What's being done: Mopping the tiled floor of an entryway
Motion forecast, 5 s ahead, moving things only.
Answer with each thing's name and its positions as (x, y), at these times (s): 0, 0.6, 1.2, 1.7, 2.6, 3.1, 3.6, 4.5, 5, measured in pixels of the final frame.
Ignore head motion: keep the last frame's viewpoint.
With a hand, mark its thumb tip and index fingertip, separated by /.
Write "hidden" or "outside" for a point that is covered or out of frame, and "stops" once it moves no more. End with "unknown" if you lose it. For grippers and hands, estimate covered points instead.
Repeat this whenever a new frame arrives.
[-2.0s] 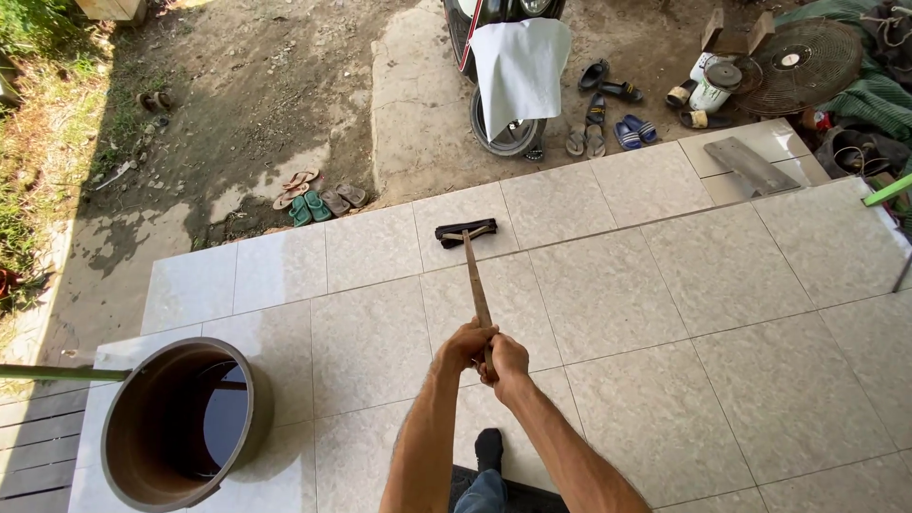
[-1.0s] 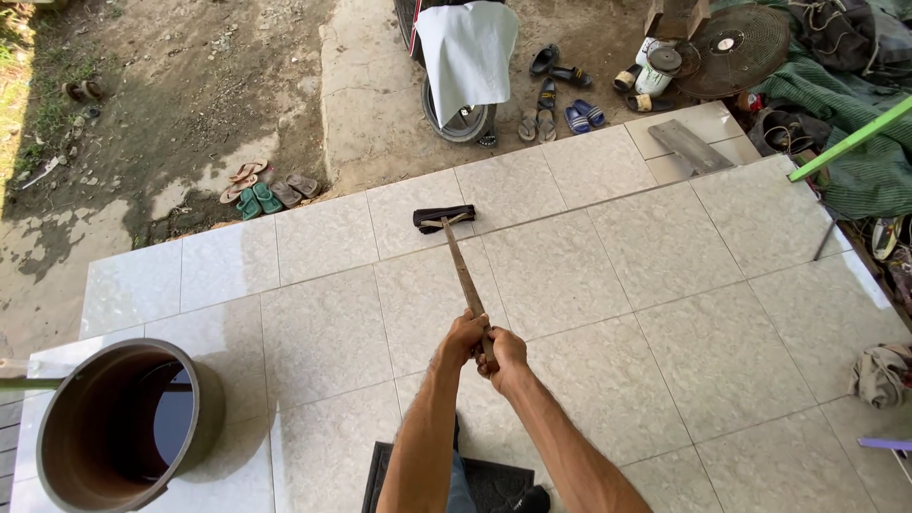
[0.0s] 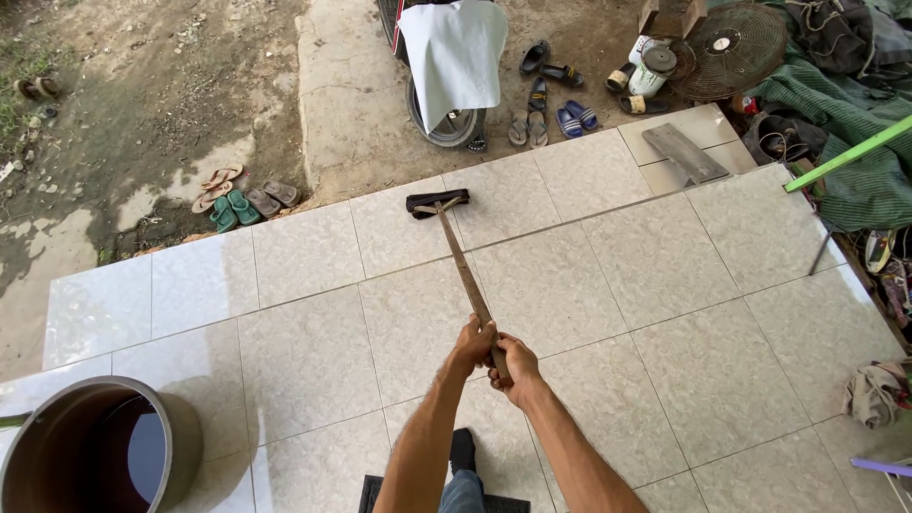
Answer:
wooden-handled mop with black head: (467, 278) (469, 285) (526, 332) (534, 311) (527, 266) (569, 292) (598, 302) (564, 251) (528, 295)
left hand: (499, 323)/(483, 318) (498, 332)/(480, 325) (549, 368)/(535, 366) (566, 348)/(537, 340) (567, 309)/(539, 301) (612, 337)/(577, 330) (633, 338)/(595, 331) (612, 287)/(587, 286) (575, 322)/(556, 323)
right hand: (498, 341)/(497, 335) (499, 353)/(499, 344) (553, 389)/(555, 381) (567, 369)/(565, 359) (564, 332)/(559, 325) (607, 356)/(601, 350) (628, 359)/(623, 346) (622, 307)/(609, 299) (615, 327)/(597, 323)

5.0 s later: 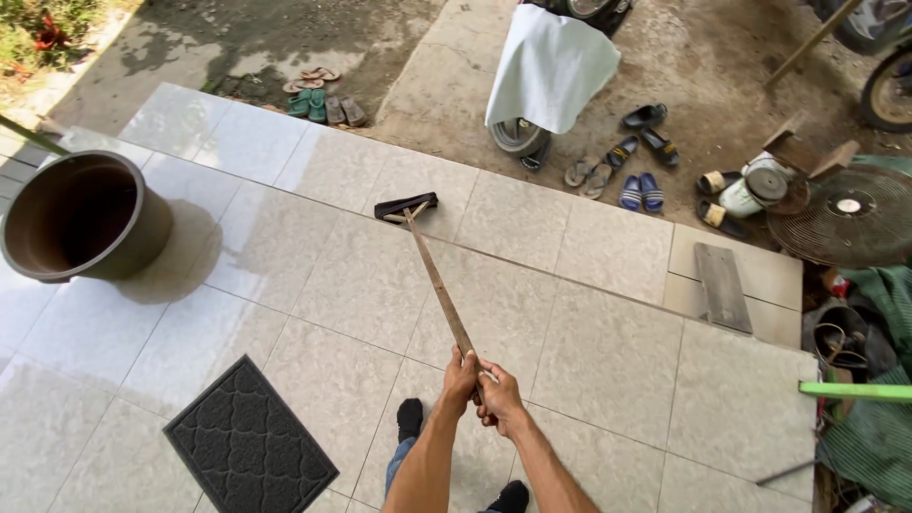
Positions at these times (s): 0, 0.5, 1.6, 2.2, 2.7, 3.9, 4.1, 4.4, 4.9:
wooden-handled mop with black head: (442, 296) (405, 249) (418, 278) (425, 264) (426, 241) (453, 279) (455, 261) (458, 255) (456, 289)
left hand: (471, 351)/(463, 343) (429, 294)/(419, 291) (440, 317)/(435, 316) (446, 303)/(439, 303) (441, 286)/(428, 279) (469, 325)/(458, 316) (469, 311)/(457, 300) (467, 303)/(456, 292) (465, 335)/(454, 322)
right hand: (482, 373)/(476, 361) (426, 311)/(422, 303) (432, 341)/(439, 328) (432, 322)/(443, 310) (427, 300)/(438, 291) (452, 340)/(461, 331) (453, 330)/(461, 322) (453, 323)/(461, 313) (454, 356)/(464, 352)

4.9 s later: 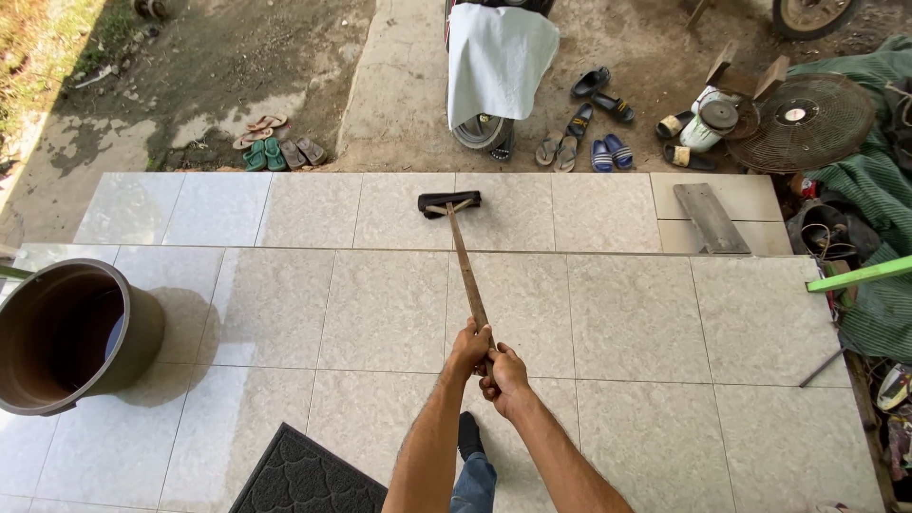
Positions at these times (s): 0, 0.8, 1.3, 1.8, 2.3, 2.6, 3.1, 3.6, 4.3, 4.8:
wooden-handled mop with black head: (470, 285) (495, 304) (490, 256) (504, 245) (524, 282) (538, 297) (544, 270) (547, 261) (595, 320) (616, 296)
left hand: (493, 325)/(476, 317) (511, 331)/(503, 330) (502, 293)/(496, 295) (520, 289)/(513, 292) (542, 314)/(537, 317) (551, 323)/(548, 327) (556, 308)/(544, 307) (554, 309)/(539, 306) (599, 354)/(594, 367) (621, 354)/(614, 366)
right hand: (491, 349)/(497, 342) (506, 358)/(509, 353) (495, 310)/(503, 303) (517, 302)/(527, 300) (544, 335)/(551, 334) (556, 345)/(561, 345) (553, 330)/(555, 332) (555, 320)/(555, 323) (601, 367)/(596, 371) (609, 356)/(606, 356)

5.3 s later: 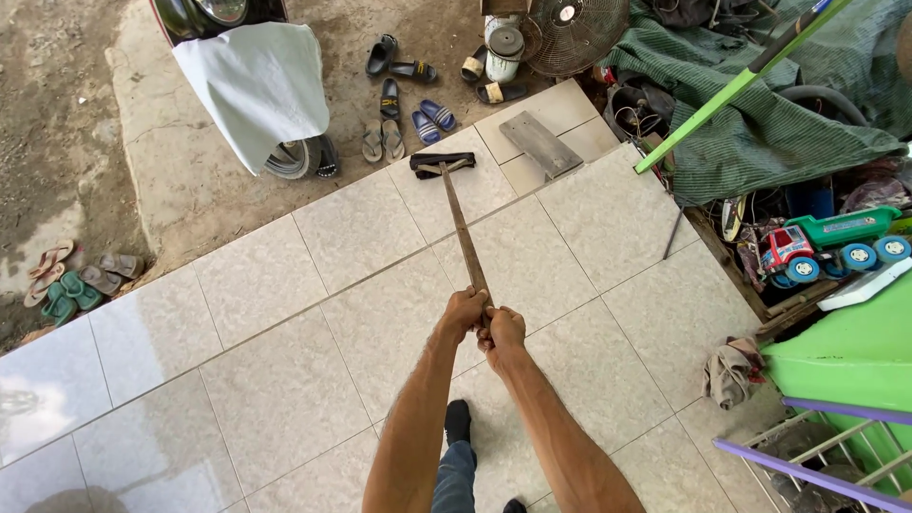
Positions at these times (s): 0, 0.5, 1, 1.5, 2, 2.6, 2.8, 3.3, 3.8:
wooden-handled mop with black head: (466, 245) (474, 246) (509, 294) (515, 290) (529, 239) (541, 234) (549, 254) (521, 295) (438, 364)
left hand: (496, 309)/(494, 321) (513, 314)/(507, 324) (549, 345)/(538, 352) (555, 342)/(541, 347) (562, 278)/(546, 287) (563, 268)/(542, 277) (571, 290)/(550, 303) (553, 314)/(544, 333) (471, 373)/(475, 388)
right hand: (488, 310)/(497, 311) (502, 317)/(509, 320) (534, 348)/(537, 349) (539, 345)/(547, 342) (554, 287)/(558, 286) (560, 291)/(557, 284) (581, 316)/(575, 308) (567, 356)/(564, 336) (503, 425)/(495, 395)

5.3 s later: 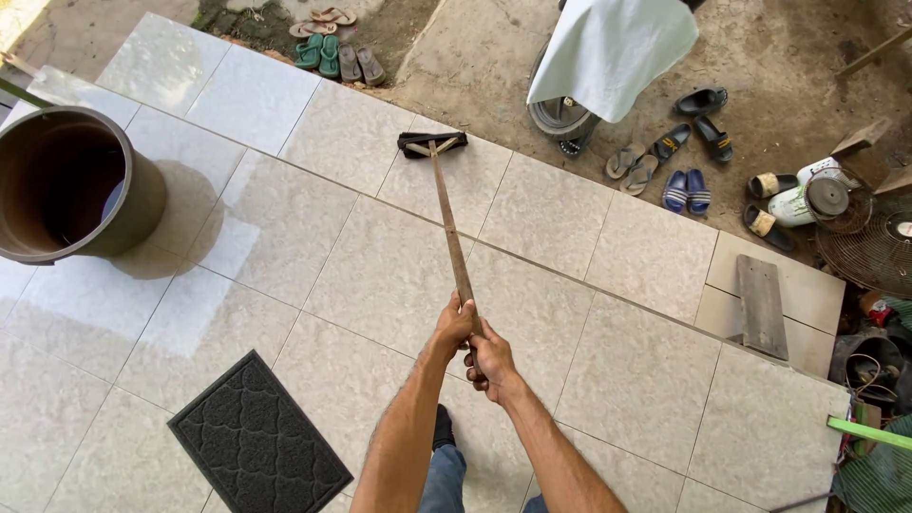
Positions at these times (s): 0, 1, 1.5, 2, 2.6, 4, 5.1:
wooden-handled mop with black head: (456, 254) (448, 328) (458, 357) (423, 378) (389, 447) (379, 505) (226, 442)
left hand: (473, 300)/(462, 292) (464, 383)/(455, 366) (475, 403)/(466, 397) (425, 441)/(423, 449) (395, 474)/(390, 489) outside (250, 476)/(266, 476)
right hand: (472, 338)/(480, 319) (460, 433)/(451, 437) (466, 470)/(455, 479) outside outside outside outside

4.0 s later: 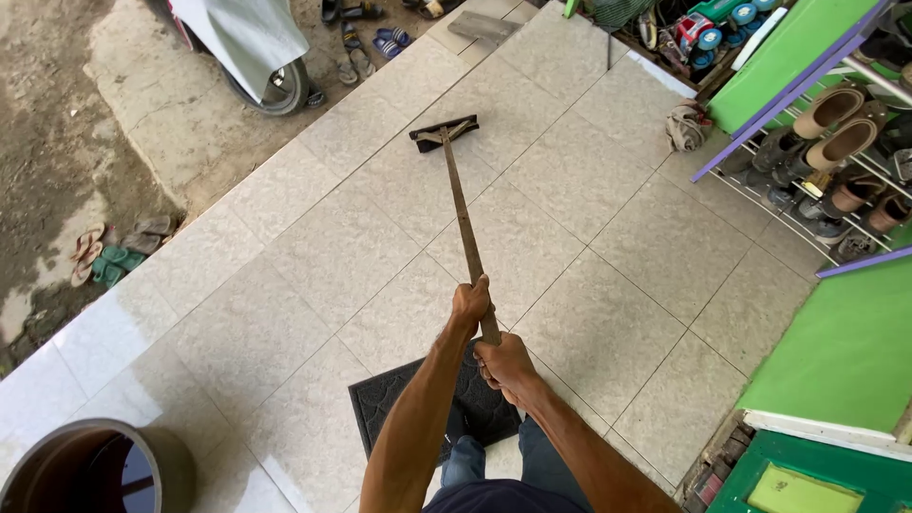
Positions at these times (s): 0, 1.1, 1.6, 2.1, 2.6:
wooden-handled mop with black head: (467, 238) (382, 343) (339, 369) (204, 336) (126, 291)
left hand: (488, 278)/(490, 301) (416, 340)/(430, 357) (366, 358)/(367, 362) (207, 336)/(204, 317) (138, 294)/(120, 292)
right hand: (474, 353)/(476, 354) (477, 398)/(471, 387) (401, 390)/(409, 401) (231, 310)/(215, 315) (154, 296)/(120, 275)

